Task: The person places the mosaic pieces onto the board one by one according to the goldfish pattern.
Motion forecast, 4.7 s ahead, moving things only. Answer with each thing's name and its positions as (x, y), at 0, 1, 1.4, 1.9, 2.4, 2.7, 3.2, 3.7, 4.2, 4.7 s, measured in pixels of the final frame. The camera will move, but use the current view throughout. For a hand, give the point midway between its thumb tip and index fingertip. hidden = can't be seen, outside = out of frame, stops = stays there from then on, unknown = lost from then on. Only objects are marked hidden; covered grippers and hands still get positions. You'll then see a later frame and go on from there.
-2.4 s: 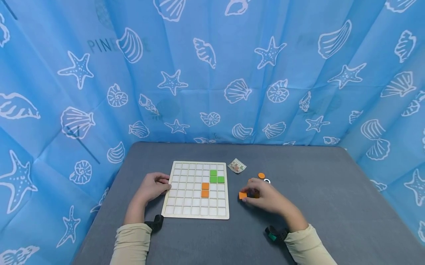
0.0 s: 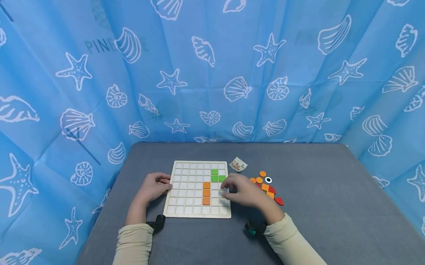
red quarter-circle tile: (280, 201) (279, 201) (278, 201) (271, 197) (238, 194) (222, 198) (215, 201) stops
right hand: (226, 194) (281, 203) (281, 202) (273, 198) (242, 195) (225, 199) (217, 201) (217, 201) (226, 194) (262, 187)

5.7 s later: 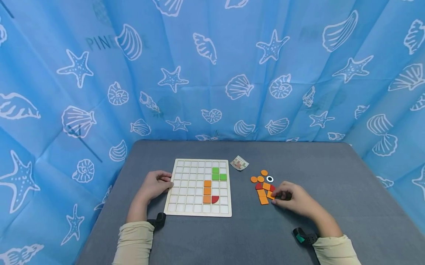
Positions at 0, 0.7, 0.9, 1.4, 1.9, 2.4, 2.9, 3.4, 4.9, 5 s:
orange square tile: (271, 195) (272, 196) (272, 196) (272, 196) (270, 193) (244, 182) (211, 180) (200, 182) stops
right hand: (276, 199) (277, 198) (277, 198) (277, 198) (274, 194) (248, 185) (216, 183) (204, 184) (231, 182) (238, 183)

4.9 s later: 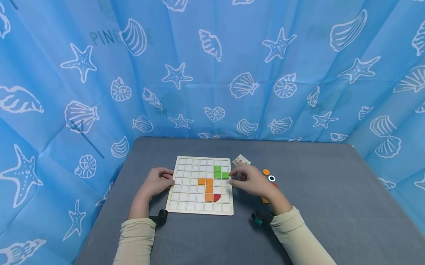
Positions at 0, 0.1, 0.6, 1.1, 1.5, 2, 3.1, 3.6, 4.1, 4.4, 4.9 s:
orange square tile: (265, 201) (265, 201) (265, 201) (265, 201) (267, 202) (267, 203) (215, 189) (202, 186) stops
right hand: (233, 180) (241, 182) (266, 197) (269, 202) (269, 203) (270, 205) (218, 190) (203, 188) (203, 190) (203, 189) (218, 182)

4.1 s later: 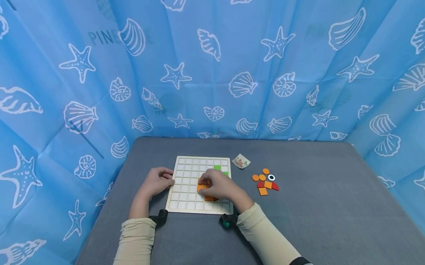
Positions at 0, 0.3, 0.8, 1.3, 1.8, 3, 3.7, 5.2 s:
orange square tile: (263, 191) (263, 191) (263, 191) (263, 191) (263, 191) (262, 192) (263, 193) (252, 188)
right hand: (203, 189) (203, 189) (217, 181) (255, 181) (267, 187) (267, 191) (266, 195) (255, 191)

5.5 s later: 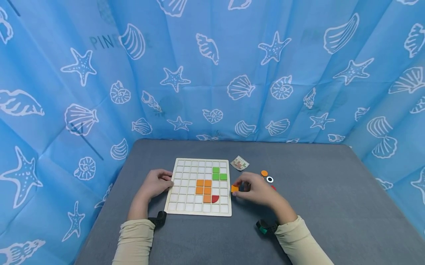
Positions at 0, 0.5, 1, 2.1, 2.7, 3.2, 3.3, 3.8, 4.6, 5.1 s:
orange square tile: (234, 188) (208, 191) (199, 196) stops
right hand: (237, 191) (211, 194) (201, 199) (205, 188) (206, 188) (225, 182) (233, 181) (272, 187) (275, 191) (275, 190)

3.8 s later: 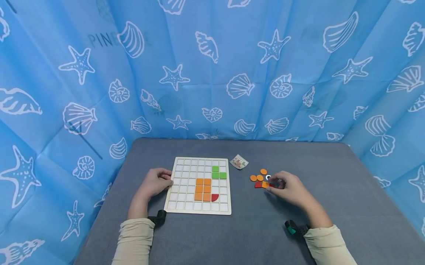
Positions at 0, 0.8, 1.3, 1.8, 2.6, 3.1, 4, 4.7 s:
red quarter-circle tile: (272, 187) (272, 187) (272, 187) (264, 183) (214, 185) (191, 193) (189, 195) (189, 197)
right hand: (271, 186) (275, 189) (275, 189) (266, 184) (216, 187) (194, 195) (191, 198) (192, 200)

